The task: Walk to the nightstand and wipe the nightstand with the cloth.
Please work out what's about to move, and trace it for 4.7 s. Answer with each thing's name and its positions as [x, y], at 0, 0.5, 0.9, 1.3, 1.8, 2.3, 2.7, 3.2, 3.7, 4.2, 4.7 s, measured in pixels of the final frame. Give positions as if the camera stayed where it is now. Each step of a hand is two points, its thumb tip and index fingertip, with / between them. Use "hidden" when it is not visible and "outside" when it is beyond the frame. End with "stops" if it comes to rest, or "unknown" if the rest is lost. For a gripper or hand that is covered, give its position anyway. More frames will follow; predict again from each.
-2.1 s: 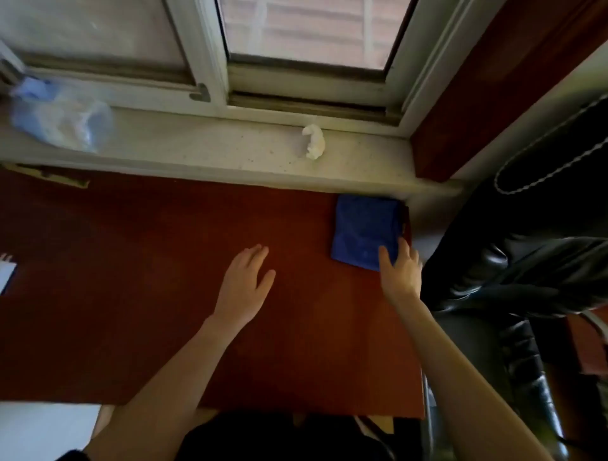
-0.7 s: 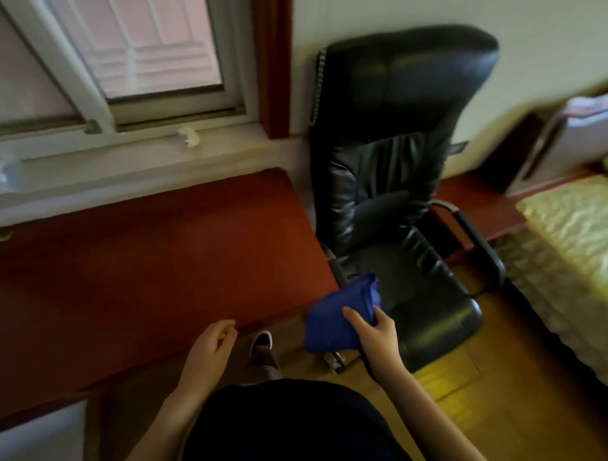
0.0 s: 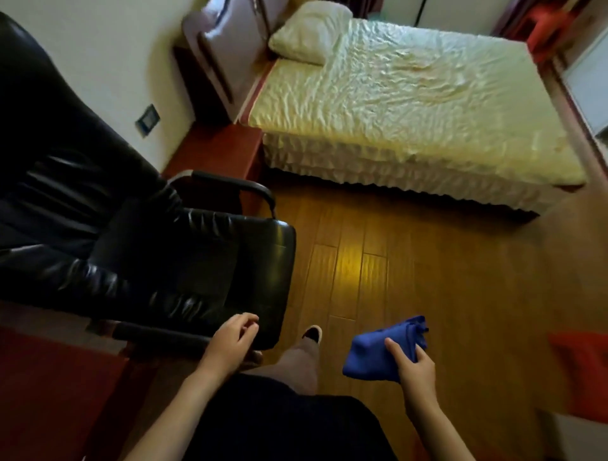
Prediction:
blue cloth: [385, 351] [406, 201] [458, 157] [394, 98] [295, 82] [230, 105] [230, 147] [228, 153] [188, 165] [181, 162] [220, 153]
left hand: [256, 323]/[261, 318] [313, 207]/[313, 209] [358, 138]/[357, 142] [336, 147]/[335, 150] [274, 138]/[277, 137] [222, 143]/[217, 151] [223, 176]/[215, 188] [217, 181]/[212, 187] stops
right hand: [386, 339]/[390, 335] [409, 201]/[410, 199] [459, 152]/[460, 155] [392, 96]/[391, 99] [294, 85]/[295, 83] [230, 106]/[225, 102] [238, 142]/[237, 140] [239, 165]/[222, 164] [190, 173]/[178, 175] [180, 168]/[169, 170] [220, 160]/[211, 163]

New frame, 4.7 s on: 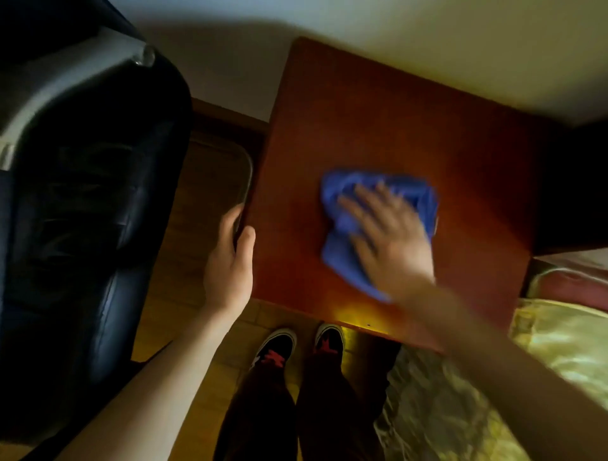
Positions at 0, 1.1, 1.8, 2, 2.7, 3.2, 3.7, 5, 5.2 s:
blue cloth: [378, 230] [435, 307] [480, 319] [493, 216] [383, 194] [333, 269] [355, 233] hidden hidden
right hand: [352, 229]/[345, 197] [410, 314]/[405, 279] [453, 322]/[453, 286] [473, 209]/[473, 178] [348, 189]/[354, 154] [303, 283]/[301, 246] [351, 241]/[372, 204] unknown

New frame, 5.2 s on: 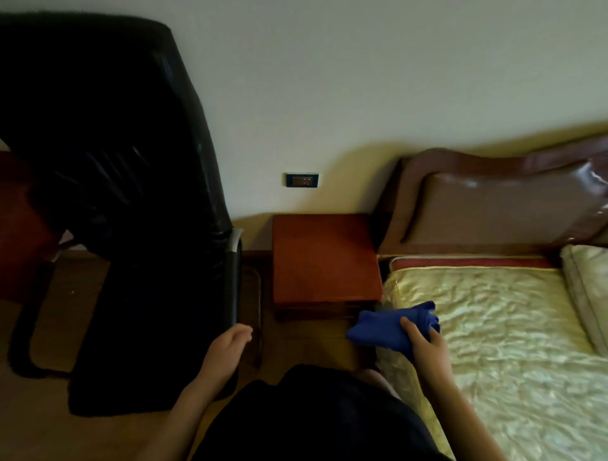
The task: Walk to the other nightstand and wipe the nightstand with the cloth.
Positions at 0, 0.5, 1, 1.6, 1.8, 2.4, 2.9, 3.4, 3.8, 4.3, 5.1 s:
blue cloth: [394, 328] outside outside outside hidden hidden hidden hidden hidden hidden hidden
left hand: [249, 327]/[258, 333] [368, 357]/[369, 355] outside outside outside unknown
right hand: [401, 319]/[403, 324] outside outside outside unknown

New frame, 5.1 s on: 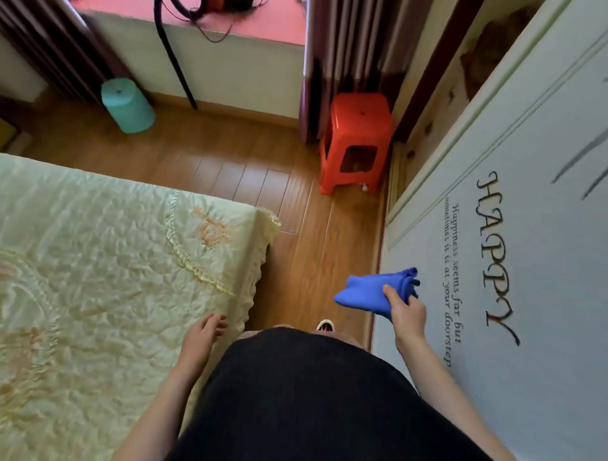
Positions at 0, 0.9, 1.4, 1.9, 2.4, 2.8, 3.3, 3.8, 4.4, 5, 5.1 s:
blue cloth: [377, 292] [361, 102] [260, 23] [187, 21] outside outside outside outside outside outside outside
left hand: [219, 317]/[230, 321] [235, 93]/[242, 99] [216, 105]/[223, 104] [170, 102]/[175, 100] [57, 54]/[64, 52] [16, 68]/[24, 66] outside outside outside outside outside
right hand: [385, 288]/[388, 288] [366, 93]/[369, 103] [261, 22]/[266, 20] [185, 15]/[192, 18] outside outside outside outside outside outside outside

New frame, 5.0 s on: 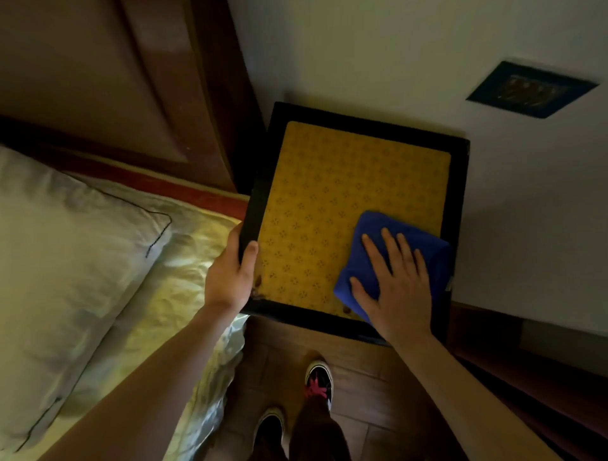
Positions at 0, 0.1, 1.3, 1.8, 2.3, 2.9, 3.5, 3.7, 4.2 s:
blue cloth: [393, 266] [398, 243] [374, 214] [363, 138] [337, 281] [301, 123] [310, 280] [335, 293] [366, 233]
left hand: [252, 240]/[249, 225] [253, 241]/[250, 226] [252, 241]/[247, 226] [253, 241]/[247, 227] [251, 239]/[242, 224] [251, 237]/[242, 220] [234, 241]/[246, 250] [234, 240]/[248, 252] [233, 243]/[244, 257]
right hand: [354, 277]/[368, 240] [361, 249]/[372, 215] [334, 223]/[345, 188] [327, 146]/[336, 116] [301, 302]/[301, 263] [269, 127]/[274, 97] [277, 308]/[271, 272] [305, 316]/[301, 278] [373, 243]/[412, 216]

